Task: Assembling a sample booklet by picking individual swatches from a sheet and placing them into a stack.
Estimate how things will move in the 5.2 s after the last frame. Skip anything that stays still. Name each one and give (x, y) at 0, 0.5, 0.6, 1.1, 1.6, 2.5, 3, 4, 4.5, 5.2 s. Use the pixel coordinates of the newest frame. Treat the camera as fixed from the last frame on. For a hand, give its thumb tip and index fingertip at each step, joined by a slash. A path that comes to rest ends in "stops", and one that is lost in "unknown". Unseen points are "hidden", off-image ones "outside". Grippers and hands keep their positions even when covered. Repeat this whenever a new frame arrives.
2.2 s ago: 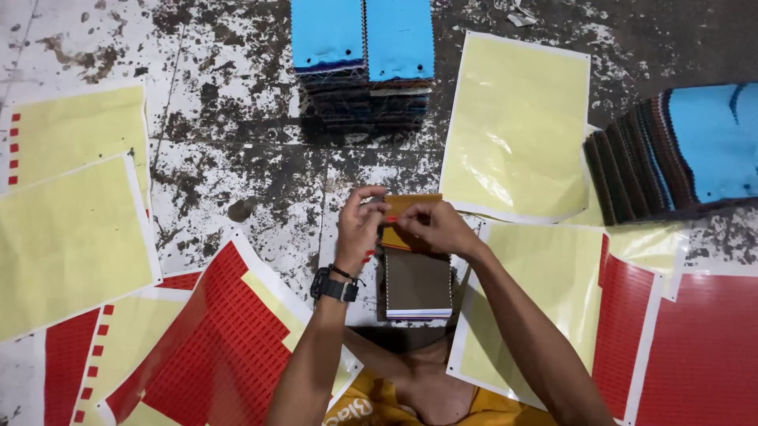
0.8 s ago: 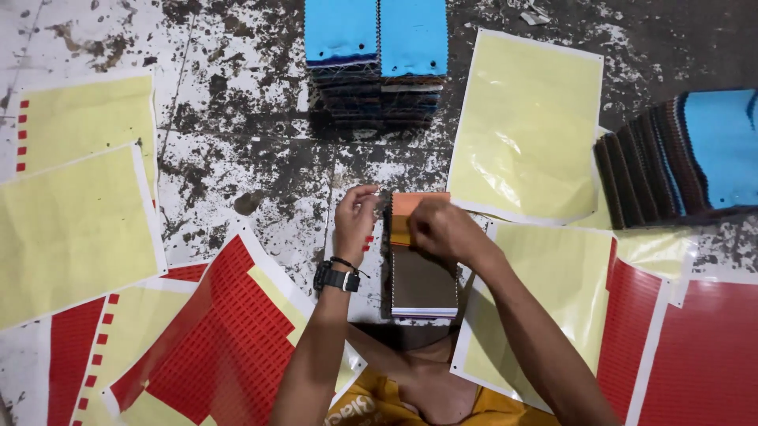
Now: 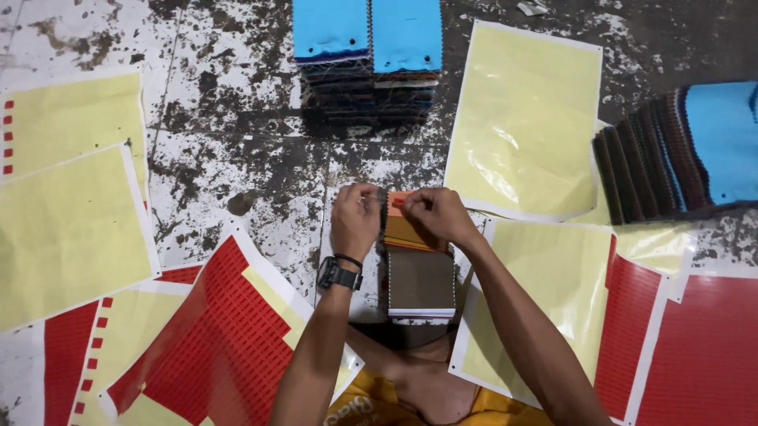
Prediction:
small red sticker: hidden hidden hidden hidden (381, 239) hidden hidden (386, 235) (401, 201) (397, 201)
left hand: (372, 199)/(376, 192) (387, 201)/(392, 202) (386, 204)/(391, 204) (370, 207)/(381, 192) (390, 183)/(404, 180) (374, 206)/(385, 200) (383, 204)/(393, 201) (388, 179)/(399, 175) (383, 205)/(383, 191) (392, 204)/(382, 188)
right hand: (412, 210)/(405, 208) (405, 204)/(406, 204) (409, 207)/(408, 198) (412, 201)/(416, 200) (398, 235)/(395, 231) (410, 206)/(409, 207) (417, 205)/(414, 187) (397, 242)/(394, 239) (412, 207)/(410, 208) (422, 201)/(418, 197)

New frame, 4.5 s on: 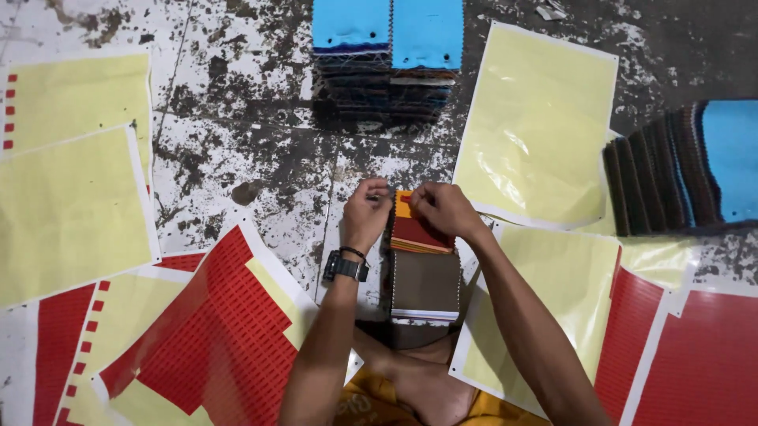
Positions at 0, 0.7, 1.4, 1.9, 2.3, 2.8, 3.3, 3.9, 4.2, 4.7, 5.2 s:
fabric swatch booklet: (424, 256) (422, 255) (421, 264) (418, 266) (415, 267) (408, 269) (409, 256) stops
left hand: (387, 203)/(387, 188) (396, 202)/(387, 185) (394, 202)/(407, 205) (393, 204)/(401, 201) (391, 208)/(395, 212) (388, 210)/(389, 211) (499, 274)/(511, 263) (562, 345)/(569, 315) (549, 342)/(564, 308) (565, 323)/(563, 319) (554, 323)/(561, 286)
right hand: (416, 206)/(414, 206) (427, 200)/(422, 195) (418, 253)/(412, 227) (421, 241)/(416, 204) (430, 278)/(424, 258) (404, 348)/(402, 305) (581, 326)/(595, 322) (559, 322)/(569, 324) (552, 319)/(562, 322) (554, 325)/(567, 320) (551, 315)/(554, 320)

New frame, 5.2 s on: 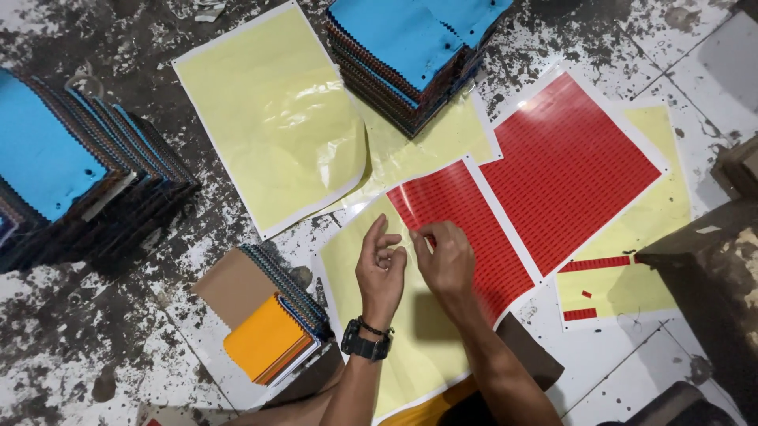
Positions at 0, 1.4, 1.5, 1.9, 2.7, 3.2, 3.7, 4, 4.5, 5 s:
small red sticker: hidden (386, 223) (389, 214) (381, 219) (387, 227) (363, 217) (372, 226) (367, 229) (287, 247) (179, 326)
left hand: (401, 252)/(382, 218) (407, 246)/(365, 212) (411, 240)/(363, 202) (404, 242)/(363, 210) (403, 243)/(363, 213) (343, 235)/(326, 209) (327, 250)/(326, 216) (321, 253)/(322, 219) (247, 291)/(264, 246) (175, 357)/(227, 335)
right hand: (415, 235)/(421, 235) (413, 234)/(419, 229) (418, 250)/(418, 234) (415, 226)/(424, 221) (413, 221)/(420, 214) (384, 265)/(390, 257) (408, 216)/(418, 211) (412, 213)/(416, 209) (331, 310)/(338, 272) (231, 350)/(225, 347)

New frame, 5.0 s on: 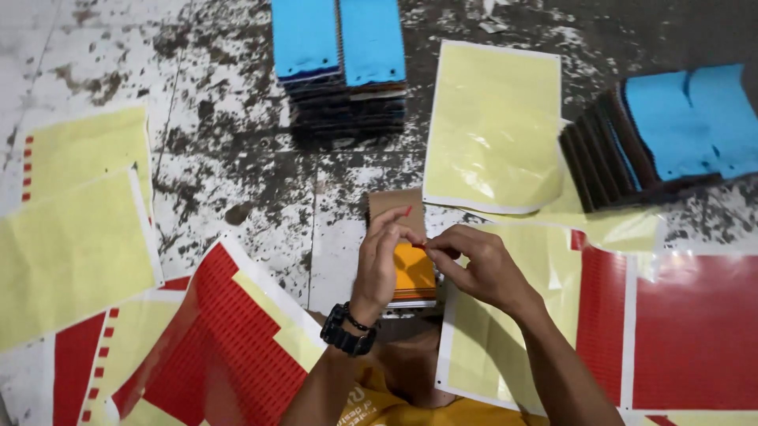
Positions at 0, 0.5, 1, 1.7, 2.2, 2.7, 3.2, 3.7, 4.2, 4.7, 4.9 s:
small red sticker: (407, 211) (375, 205) (348, 200) hidden hidden (361, 204) (375, 202) hidden hidden hidden hidden
left hand: (397, 228)/(422, 243) (354, 213)/(357, 198) (346, 207)/(366, 216) (369, 202)/(357, 190) (366, 204)/(354, 181) (358, 214)/(362, 194) (363, 211)/(359, 180) (376, 206)/(359, 186) (349, 206)/(344, 182) (360, 205)/(358, 184) (359, 206)/(357, 182)
right hand: (433, 255)/(429, 249) (403, 218)/(403, 215) (376, 223)/(375, 220) (380, 208)/(382, 208) (384, 204)/(383, 199) (383, 223)/(381, 216) (386, 209)/(386, 206) (390, 208)/(388, 195) (385, 200)/(392, 203) (387, 214)/(382, 211) (388, 212)/(381, 207)

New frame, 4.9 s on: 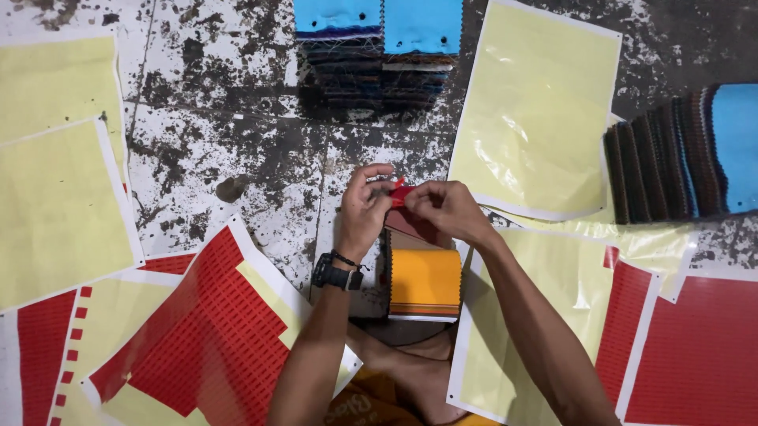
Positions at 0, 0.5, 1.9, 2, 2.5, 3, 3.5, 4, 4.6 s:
left hand: (385, 200)/(389, 172) (385, 201)/(391, 176) (373, 202)/(378, 181) (379, 204)/(384, 183) (371, 205)/(389, 197) (383, 203)/(398, 198) (376, 197)/(384, 178) (407, 180)/(419, 171) (394, 202)/(394, 184)
right hand: (416, 211)/(409, 204) (413, 205)/(410, 200) (415, 228)/(414, 217) (412, 219)/(409, 212) (412, 204)/(409, 202) (415, 203)/(420, 189) (424, 226)/(423, 220) (409, 226)/(402, 221) (413, 201)/(411, 200)

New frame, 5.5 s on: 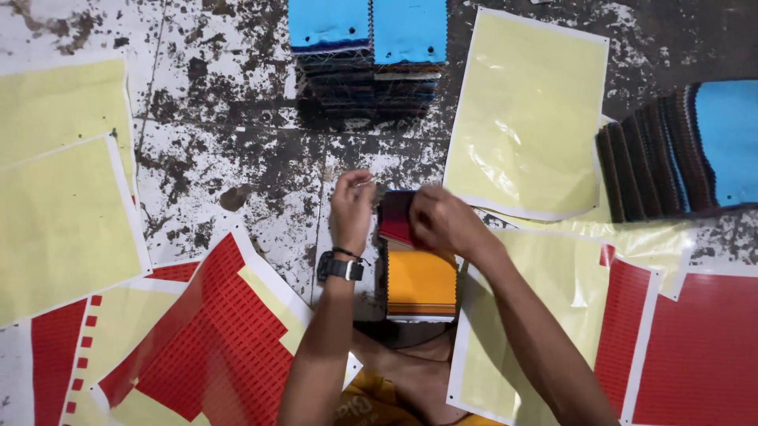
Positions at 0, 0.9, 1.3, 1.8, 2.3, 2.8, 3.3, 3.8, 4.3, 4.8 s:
left hand: (371, 186)/(369, 174) (368, 173)/(389, 173) (387, 202)/(389, 188) (378, 202)/(377, 188) (390, 200)/(381, 185) (386, 195)/(377, 182) (383, 190)/(398, 186) (384, 187)/(400, 189) (383, 186)/(393, 201) (380, 188)/(390, 193)
right hand: (417, 225)/(417, 216) (416, 202)/(412, 196) (408, 186)/(409, 183) (414, 203)/(404, 205) (404, 205)/(403, 202) (413, 195)/(413, 196) (403, 245)/(398, 207) (401, 249)/(398, 218) (410, 227)/(399, 192) (418, 221)/(414, 207)

